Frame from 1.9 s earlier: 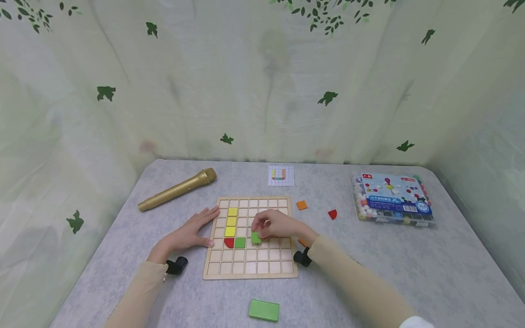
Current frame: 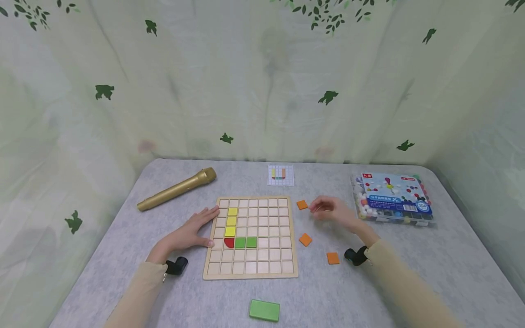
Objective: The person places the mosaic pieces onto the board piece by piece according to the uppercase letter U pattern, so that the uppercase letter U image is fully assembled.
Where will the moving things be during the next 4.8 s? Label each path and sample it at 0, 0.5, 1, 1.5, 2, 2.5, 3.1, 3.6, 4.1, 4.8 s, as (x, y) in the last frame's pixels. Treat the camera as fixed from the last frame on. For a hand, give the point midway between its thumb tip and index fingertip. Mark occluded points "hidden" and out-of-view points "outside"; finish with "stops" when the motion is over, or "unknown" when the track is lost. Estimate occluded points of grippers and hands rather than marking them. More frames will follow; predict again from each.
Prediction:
red quarter-circle tile: (333, 212) (332, 211) (333, 213) (331, 216) (318, 217) (292, 224) (268, 238) (262, 242) stops
right hand: (303, 211) (319, 210) (320, 212) (320, 216) (311, 216) (286, 223) (261, 235) (255, 239) (254, 238) (291, 225)

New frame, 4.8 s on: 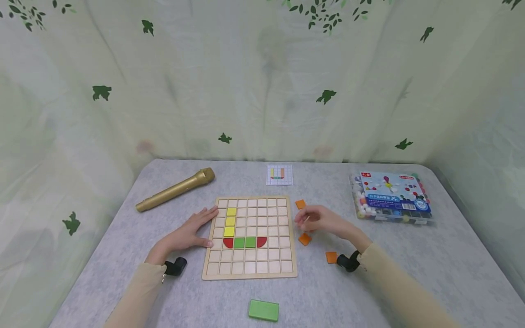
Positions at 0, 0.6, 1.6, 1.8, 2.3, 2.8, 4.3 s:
orange square tile: (331, 258) (331, 258) (331, 257) (330, 257) (311, 239) (287, 228) (262, 230)
right hand: (290, 224) (312, 237) (320, 258) (318, 256) (301, 234) (277, 224) (254, 226)

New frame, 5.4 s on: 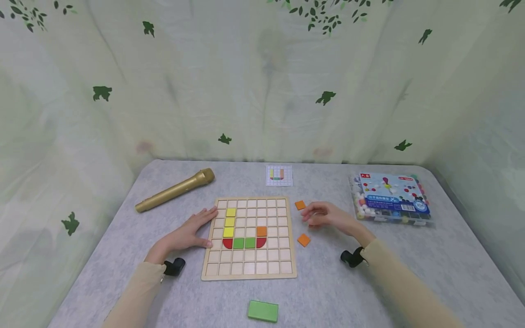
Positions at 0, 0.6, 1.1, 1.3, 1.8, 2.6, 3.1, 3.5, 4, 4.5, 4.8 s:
orange square tile: (304, 240) (304, 240) (303, 240) (305, 240) (303, 234) (275, 221) (262, 221) stops
right hand: (297, 218) (301, 232) (296, 237) (297, 238) (294, 231) (267, 218) (255, 217) (254, 217) (262, 208) (287, 195) (293, 196)

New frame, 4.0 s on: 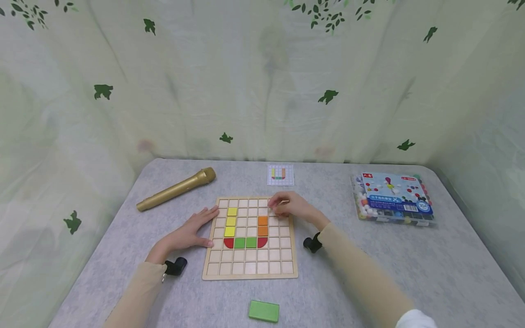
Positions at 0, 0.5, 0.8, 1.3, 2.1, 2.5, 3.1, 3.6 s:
orange square tile: (302, 205) (302, 205) (302, 205) (301, 204) (296, 206) (274, 208) (263, 210) (263, 210)
right hand: (264, 208) (288, 195) (295, 196) (295, 202) (287, 203) (267, 204) (256, 208) (257, 207)

